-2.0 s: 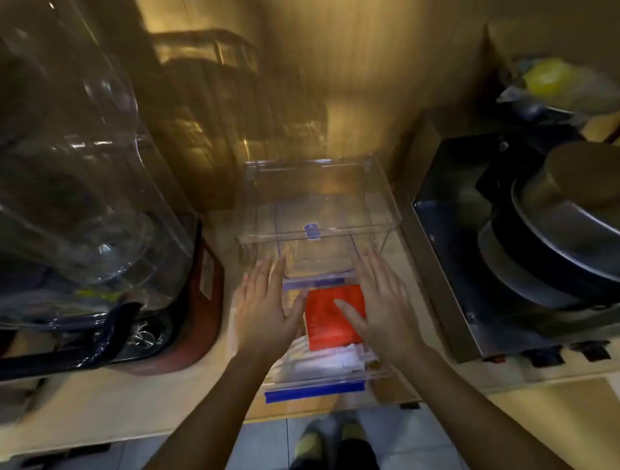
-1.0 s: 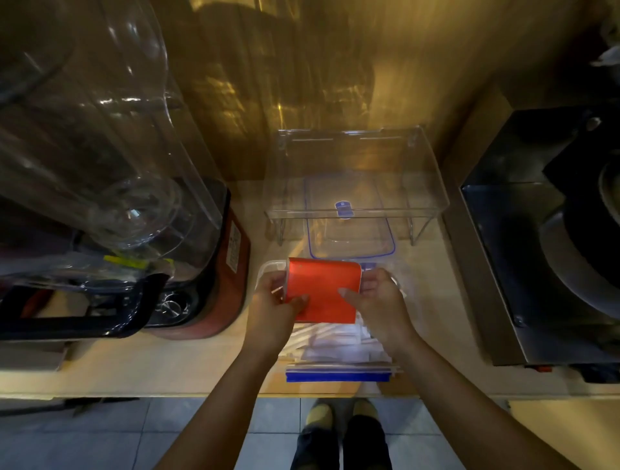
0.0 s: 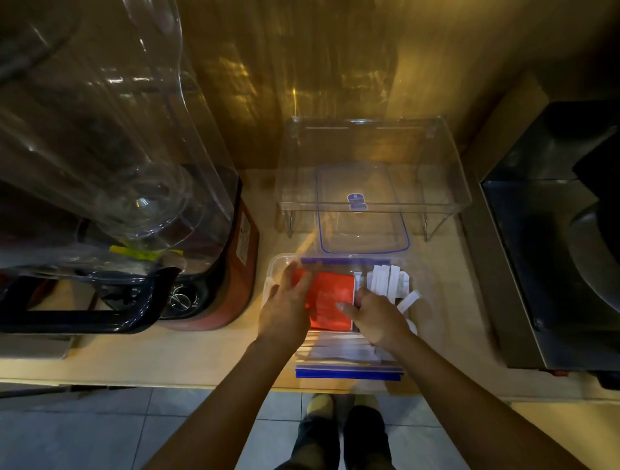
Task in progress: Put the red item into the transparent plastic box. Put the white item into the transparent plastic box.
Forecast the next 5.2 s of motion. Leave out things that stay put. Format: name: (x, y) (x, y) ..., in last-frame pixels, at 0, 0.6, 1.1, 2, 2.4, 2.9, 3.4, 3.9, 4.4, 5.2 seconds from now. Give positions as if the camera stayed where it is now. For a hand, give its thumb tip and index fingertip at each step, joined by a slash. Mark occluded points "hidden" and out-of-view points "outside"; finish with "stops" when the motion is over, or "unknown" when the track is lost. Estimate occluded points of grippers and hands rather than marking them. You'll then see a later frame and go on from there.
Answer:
bunch of white paper-wrapped sticks: (386, 281) (381, 278) (376, 302) (334, 338) (344, 340) (353, 348) (353, 348) (353, 348) (353, 348) (347, 343)
white paper-wrapped stick: hidden hidden hidden (357, 292) (357, 292) (357, 292) (357, 300) (360, 291) (331, 331) hidden
left hand: (306, 307)/(314, 264) (320, 308)/(314, 285) (320, 307)/(315, 282) (315, 329)/(324, 320) (316, 334)/(333, 320) (317, 340)/(337, 329) (323, 329)/(326, 328) (324, 335)/(333, 327) (347, 376)/(342, 332) (326, 339)/(331, 334)
right hand: (336, 299)/(348, 310) (371, 284)/(396, 271) (366, 294)/(370, 302) (335, 331)/(331, 327) (356, 322)/(350, 312) (361, 318)/(351, 316) (354, 287)/(364, 291) (356, 281)/(360, 289) (332, 322)/(330, 324) (353, 350)/(349, 330)

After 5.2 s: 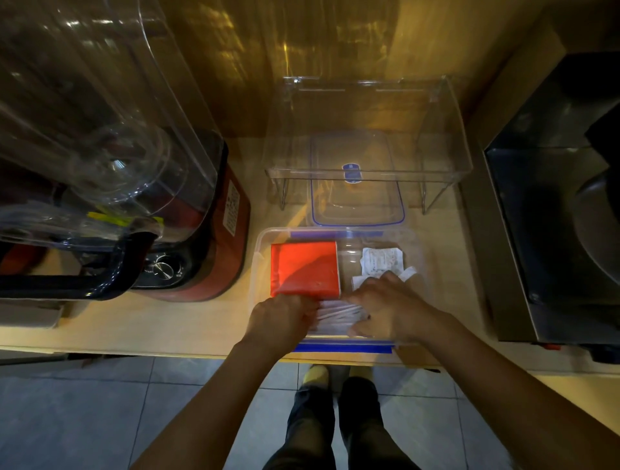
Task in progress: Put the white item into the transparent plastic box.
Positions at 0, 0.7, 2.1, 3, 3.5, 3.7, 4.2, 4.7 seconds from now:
bunch of white paper-wrapped sticks: (337, 315) (345, 316) (324, 312) (334, 318) (337, 317) (336, 317) (333, 315) (330, 313)
white paper-wrapped stick: (406, 275) (385, 295) hidden hidden hidden hidden hidden hidden
left hand: (316, 311)/(322, 306) (318, 315)/(327, 315) (307, 307)/(320, 303) (309, 321)/(330, 303) (308, 315)/(332, 300) stops
right hand: (343, 322)/(340, 302) (401, 283)/(389, 275) (331, 315)/(331, 299) (368, 314)/(355, 304) (384, 315)/(367, 307) (373, 318)/(366, 312) (377, 318)/(368, 313) (372, 317)/(359, 314)

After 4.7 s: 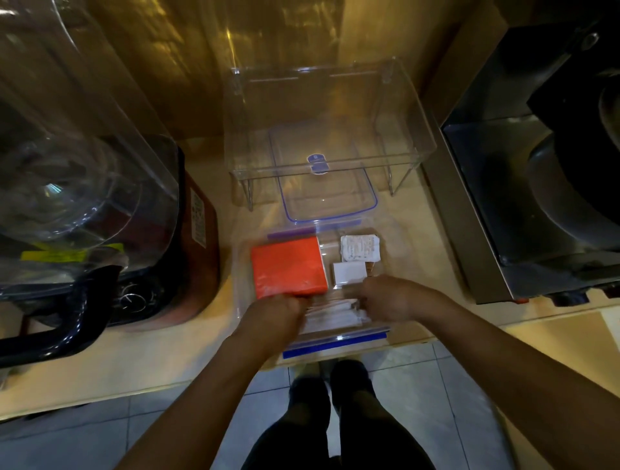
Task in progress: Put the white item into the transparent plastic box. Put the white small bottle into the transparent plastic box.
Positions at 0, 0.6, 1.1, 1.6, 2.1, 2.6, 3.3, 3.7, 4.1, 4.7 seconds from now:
bunch of white paper-wrapped sticks: (331, 315) (339, 290) stops
white USB charger: (350, 272) (350, 272) (355, 266) (360, 258) (379, 222) (372, 223) (338, 243) (333, 248) stops
small brown item with white label: (360, 248) (360, 248) (360, 248) (360, 248) hidden hidden hidden hidden hidden (361, 272)
left hand: (304, 309)/(319, 293) (311, 311)/(329, 288) (343, 279)/(346, 255) (368, 268)/(369, 246) (373, 261)/(365, 234) (369, 257)/(357, 233) (364, 288)/(361, 274) (342, 298)/(342, 284) (339, 278)/(342, 250) (346, 281)/(342, 244)
right hand: (362, 305)/(348, 304) (364, 278)/(359, 270) (351, 283)/(349, 259) (365, 269)/(365, 242) (373, 241)/(383, 219) (371, 243)/(377, 219) (357, 238)/(348, 228) (354, 247)/(347, 237) (348, 250)/(342, 241) (374, 278)/(362, 269)

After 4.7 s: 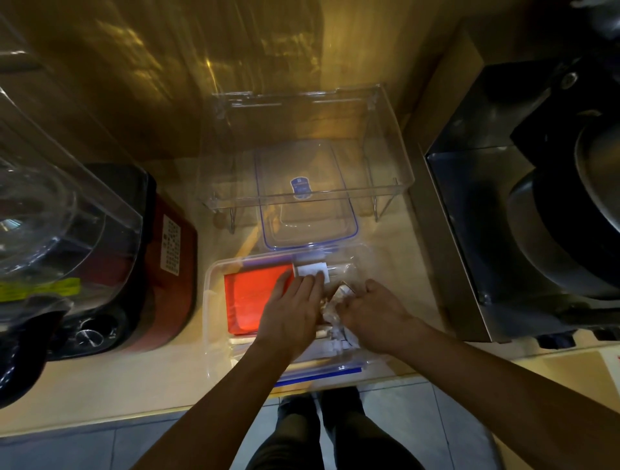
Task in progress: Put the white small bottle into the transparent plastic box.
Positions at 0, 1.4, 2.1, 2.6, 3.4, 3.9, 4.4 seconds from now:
small brown item with white label: (339, 302) hidden (350, 330) hidden hidden hidden (342, 330)
left hand: (322, 312)/(320, 272) (345, 327)/(346, 314) (324, 303)/(328, 276) (300, 319)/(305, 300) (311, 325)/(305, 307) (317, 337)/(310, 303) (321, 313)/(324, 314)
right hand: (351, 311)/(340, 299) (348, 281)/(347, 268) (350, 300)/(348, 280) (328, 305)/(310, 282) (324, 299)/(323, 285) (344, 301)/(327, 283) (348, 310)/(347, 305)

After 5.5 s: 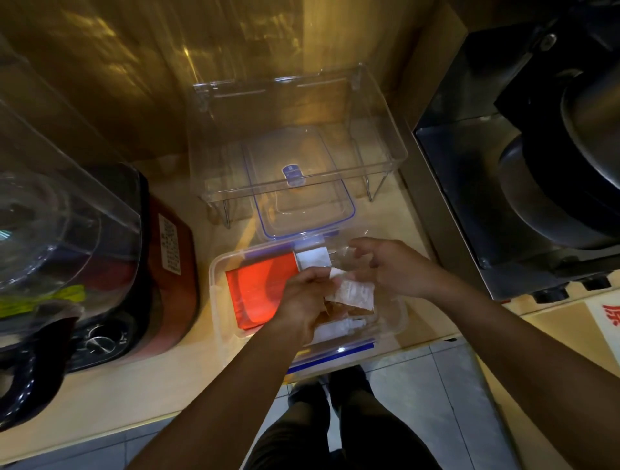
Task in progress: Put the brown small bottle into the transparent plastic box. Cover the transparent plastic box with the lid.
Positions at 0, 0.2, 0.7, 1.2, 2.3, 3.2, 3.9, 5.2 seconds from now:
small brown item with white label: (353, 296) (352, 292) (333, 285) (359, 310) (360, 313) (362, 313) (363, 316) (360, 306)
left hand: (342, 280)/(340, 274) (340, 280)/(337, 270) (317, 272)/(332, 272) (349, 303)/(350, 301) (344, 320)/(337, 311) (343, 316)/(340, 300) (348, 319)/(342, 309) (269, 205)/(268, 214)
right hand: (345, 276)/(335, 249) (348, 283)/(347, 275) (355, 277)/(351, 277) (359, 291)/(352, 290) (351, 288)/(346, 280) (353, 290)/(345, 284) (346, 296)/(346, 296) (349, 191)/(353, 197)

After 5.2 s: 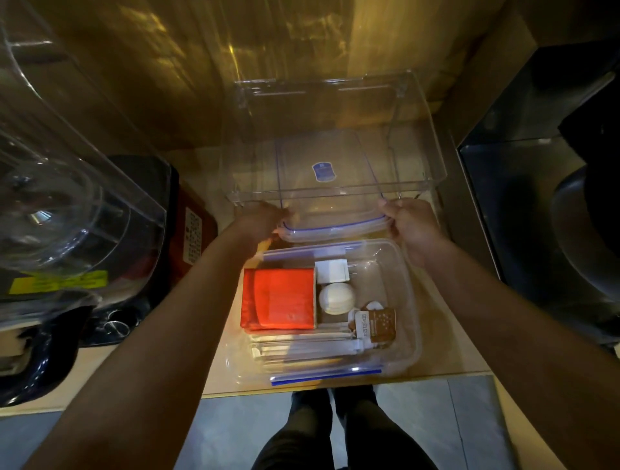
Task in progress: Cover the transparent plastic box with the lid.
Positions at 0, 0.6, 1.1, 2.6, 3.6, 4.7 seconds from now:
clear lid with blue trim: (326, 182) (330, 186) (356, 295) (319, 306) (321, 297) (323, 292)
transparent plastic box with blue clips: (323, 312) (323, 312) (323, 312) (323, 312) (323, 305) (326, 299)
left hand: (294, 209)/(291, 219) (291, 220)/(294, 233) (296, 297)/(307, 277) (234, 319)/(223, 316) (237, 299)/(227, 297) (250, 315)/(240, 299)
right hand: (378, 204)/(381, 212) (389, 215)/(387, 218) (451, 290)/(429, 279) (383, 256)/(397, 227) (383, 241)/(381, 247) (401, 269)/(400, 280)

